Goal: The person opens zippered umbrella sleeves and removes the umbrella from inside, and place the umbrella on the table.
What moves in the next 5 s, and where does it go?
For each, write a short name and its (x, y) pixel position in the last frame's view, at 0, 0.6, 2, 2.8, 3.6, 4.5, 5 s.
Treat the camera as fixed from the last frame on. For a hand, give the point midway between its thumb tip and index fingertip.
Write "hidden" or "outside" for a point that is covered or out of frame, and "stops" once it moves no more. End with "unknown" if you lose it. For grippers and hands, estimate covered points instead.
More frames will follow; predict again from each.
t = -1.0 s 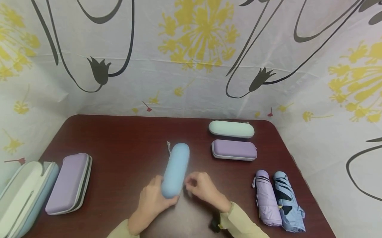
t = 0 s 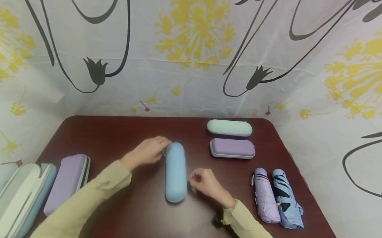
light blue oval zippered case: (175, 173) (176, 175) (180, 174) (181, 169) (181, 168) (181, 167) (181, 164)
left hand: (169, 150) (178, 155) (173, 158) (170, 161) (169, 162) (167, 165) (168, 165)
right hand: (194, 181) (194, 181) (207, 186) (213, 185) (212, 186) (213, 179) (209, 177)

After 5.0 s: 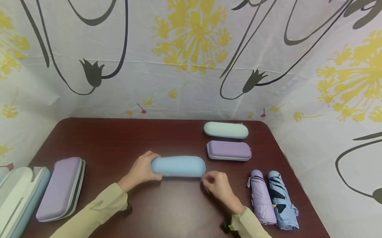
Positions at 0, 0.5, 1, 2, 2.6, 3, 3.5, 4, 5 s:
light blue oval zippered case: (178, 167) (178, 166) (176, 165) (175, 168) (176, 172) (175, 174) (174, 174) (172, 174) (168, 172)
left hand: (165, 167) (165, 168) (164, 168) (161, 169) (160, 157) (172, 149) (179, 148) (176, 156) (166, 157)
right hand: (206, 179) (191, 179) (184, 179) (197, 162) (198, 182) (189, 193) (185, 195) (185, 193) (178, 173)

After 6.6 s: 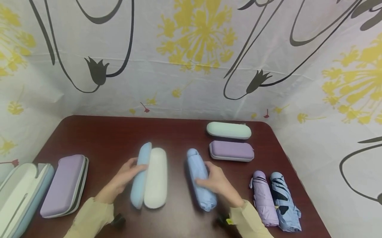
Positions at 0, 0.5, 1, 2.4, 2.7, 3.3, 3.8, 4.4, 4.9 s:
light blue oval zippered case: (149, 177) (102, 181) (99, 181) (92, 181) stops
light blue folded umbrella: (201, 180) (242, 192) (250, 195) (255, 196) stops
purple rectangular zippered case: (232, 151) (232, 151) (232, 151) (232, 151) (232, 151) (231, 151) (232, 151) (216, 152) (199, 155)
left hand: (146, 162) (105, 165) (103, 171) (141, 155) (174, 150) (210, 148) (216, 147) (201, 150) (182, 154)
right hand: (203, 172) (244, 184) (254, 186) (255, 165) (254, 155) (251, 150) (251, 148) (237, 153) (220, 155)

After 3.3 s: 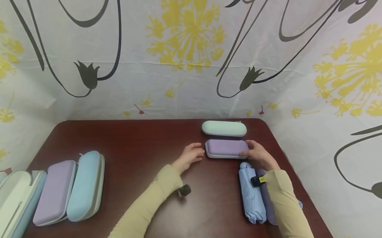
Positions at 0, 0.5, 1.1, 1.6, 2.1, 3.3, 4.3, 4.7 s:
purple rectangular zippered case: (227, 149) (227, 149) (212, 151) (195, 155) (178, 165) (174, 168) stops
left hand: (206, 147) (212, 146) (197, 150) (177, 155) (161, 165) stops
right hand: (246, 147) (247, 146) (233, 151) (215, 154) (201, 163) (198, 158) stops

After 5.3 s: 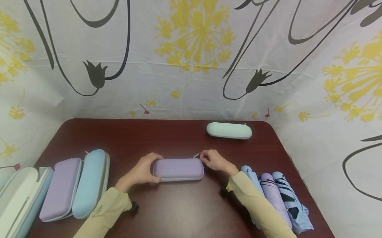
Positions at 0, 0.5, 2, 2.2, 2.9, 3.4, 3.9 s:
left hand: (166, 169) (166, 170) (167, 178) (168, 179) (177, 183) (181, 180) (179, 174)
right hand: (204, 159) (209, 164) (201, 168) (200, 169) (194, 178) (195, 178) (199, 175)

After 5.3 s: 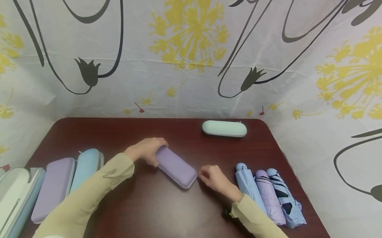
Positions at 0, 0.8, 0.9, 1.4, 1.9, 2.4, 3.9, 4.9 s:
left hand: (166, 155) (163, 163) (163, 163) (160, 165) (160, 165) (161, 166) (162, 167) (159, 163)
right hand: (203, 176) (204, 176) (205, 175) (205, 174) (206, 175) (205, 177) (178, 182) (198, 161)

